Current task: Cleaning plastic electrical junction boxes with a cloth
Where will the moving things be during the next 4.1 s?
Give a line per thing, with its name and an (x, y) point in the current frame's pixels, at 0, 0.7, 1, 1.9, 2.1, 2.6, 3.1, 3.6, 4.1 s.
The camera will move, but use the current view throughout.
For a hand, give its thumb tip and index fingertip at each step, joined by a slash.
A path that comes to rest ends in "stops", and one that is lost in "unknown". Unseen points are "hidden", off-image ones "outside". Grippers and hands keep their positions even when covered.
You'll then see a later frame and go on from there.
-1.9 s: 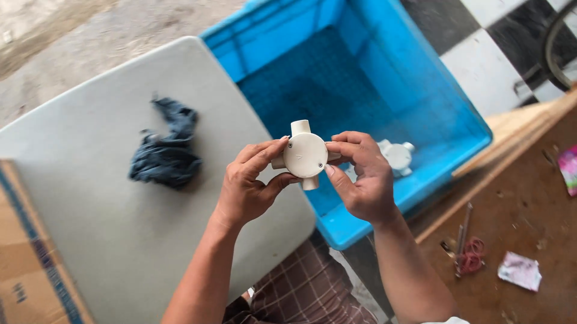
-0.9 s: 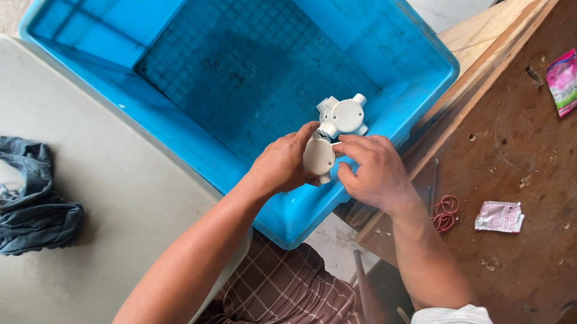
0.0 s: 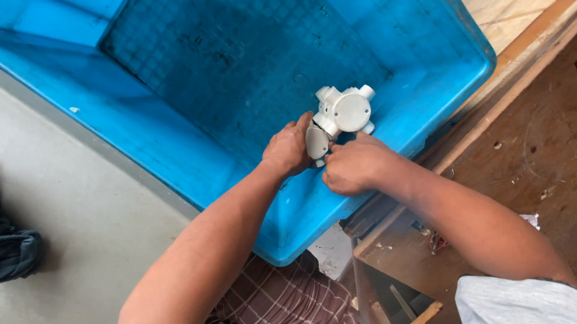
white round plastic junction box: (316, 142) (317, 143) (315, 140) (315, 136) (315, 136) (313, 135) (303, 130) stops
left hand: (311, 165)/(311, 114) (309, 156)/(304, 112) (301, 146)/(300, 132) (304, 154)/(294, 135) (309, 150)/(298, 138) (297, 161)/(299, 149) (310, 187)/(312, 162) (216, 257)/(207, 228) outside
right hand: (325, 170)/(330, 165) (327, 166)/(338, 169) (321, 165)/(337, 173) (323, 161)/(339, 172) (323, 163)/(338, 173) (342, 172)/(330, 163) (349, 183)/(335, 164) (258, 235)/(243, 217) outside

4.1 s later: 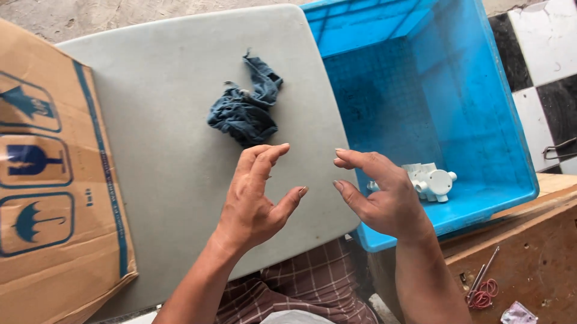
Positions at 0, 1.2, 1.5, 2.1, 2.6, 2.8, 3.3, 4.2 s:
white round plastic junction box: hidden (40, 132) (40, 132) (126, 116) (75, 107) (28, 93) (56, 78) (351, 122)
left hand: (302, 188)/(288, 146) (65, 185)/(4, 145) (117, 173)/(92, 133) (170, 147)/(142, 109) (116, 138)/(121, 132) (98, 138)/(88, 107) (138, 134)/(94, 66) (350, 171)/(325, 96)
right hand: (340, 183)/(337, 155) (112, 161)/(90, 145) (97, 155)/(78, 134) (159, 134)/(160, 109) (143, 138)/(138, 118) (119, 122)/(100, 100) (166, 114)/(148, 85) (358, 146)/(380, 116)

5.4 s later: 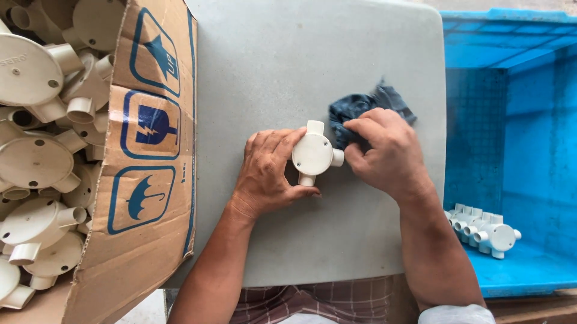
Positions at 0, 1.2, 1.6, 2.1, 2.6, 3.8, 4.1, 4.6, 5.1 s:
white round plastic junction box: (312, 154) (278, 124) (298, 131) (306, 129) (308, 123) (309, 122) (310, 122) (312, 121) (321, 97)
dark blue cloth rag: (362, 112) (347, 109) (360, 128) (335, 136) (337, 125) (336, 131) (336, 129) (337, 124) (343, 104)
left hand: (322, 194)/(305, 129) (301, 174)/(265, 99) (318, 174)/(287, 101) (314, 175)/(316, 93) (321, 166)/(310, 87) (323, 163)/(310, 85) (324, 163)/(311, 86) (323, 164)/(325, 97) (332, 141)/(327, 71)
right hand: (353, 142)/(347, 129) (335, 119)/(346, 98) (366, 134)/(369, 117) (324, 140)/(332, 130) (331, 120)/(328, 109) (330, 136)/(330, 126) (327, 138)/(329, 124) (330, 132)/(332, 119) (334, 103)/(340, 93)

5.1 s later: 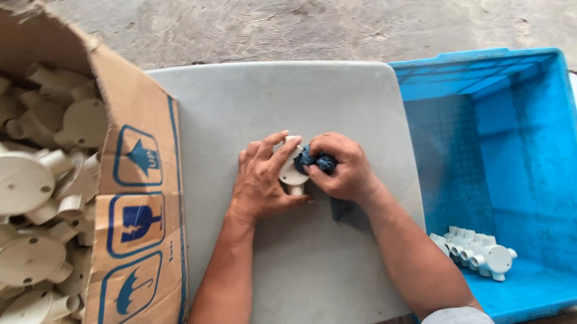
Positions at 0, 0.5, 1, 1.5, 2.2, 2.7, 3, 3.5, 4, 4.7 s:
white round plastic junction box: (293, 167) (292, 156) (292, 154) (295, 156) stops
dark blue cloth rag: (317, 163) (316, 160) (316, 157) (319, 150) (316, 157) (317, 156) (319, 150) (316, 152) (311, 165) (313, 155)
left hand: (312, 200)/(298, 139) (306, 189)/(291, 127) (306, 192)/(294, 128) (308, 192)/(298, 131) (308, 190)/(290, 121) (305, 189)/(299, 131) (306, 195)/(299, 134) (309, 191)/(296, 133) stops
right hand: (308, 167)/(312, 157) (305, 168)/(311, 153) (307, 164)/(312, 152) (315, 155)/(316, 149) (305, 168)/(307, 159) (305, 168)/(306, 164) (312, 151)/(313, 150) (309, 155)/(312, 155) (300, 169)/(305, 167) (306, 154)/(307, 154)

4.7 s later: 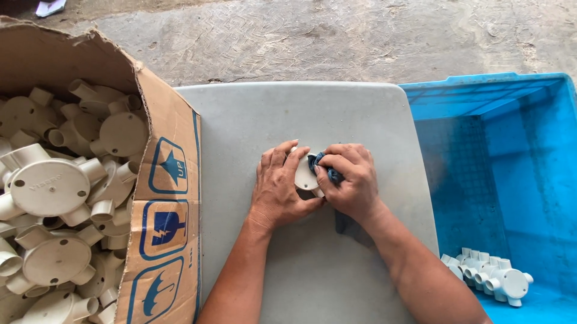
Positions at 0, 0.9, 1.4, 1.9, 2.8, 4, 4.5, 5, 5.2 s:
dark blue cloth rag: (326, 169) (322, 168) (321, 175) (321, 177) (322, 170) (321, 169) (321, 169) (321, 169) (318, 182)
right hand: (319, 168)/(321, 168) (316, 172)/(316, 169) (316, 178)/(318, 175) (317, 182)/(319, 181) (318, 174)/(316, 171) (317, 172)/(315, 169) (316, 173)/(317, 172) (315, 174)/(317, 171) (311, 185)/(312, 182)

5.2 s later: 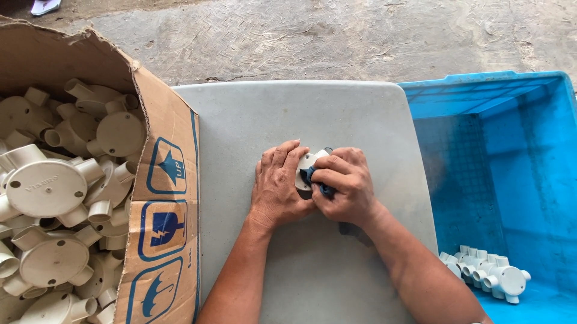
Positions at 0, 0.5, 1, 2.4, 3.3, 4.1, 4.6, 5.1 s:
dark blue cloth rag: (317, 181) (319, 174) (319, 171) (319, 185) (320, 184) (331, 164) (318, 181) (321, 177)
right hand: (311, 184)/(311, 181) (314, 177)/(314, 175) (313, 174)/(314, 171) (313, 191)/(316, 189) (316, 190)/(319, 189) (326, 166)/(328, 167) (309, 183)/(311, 182) (313, 178)/(316, 178)

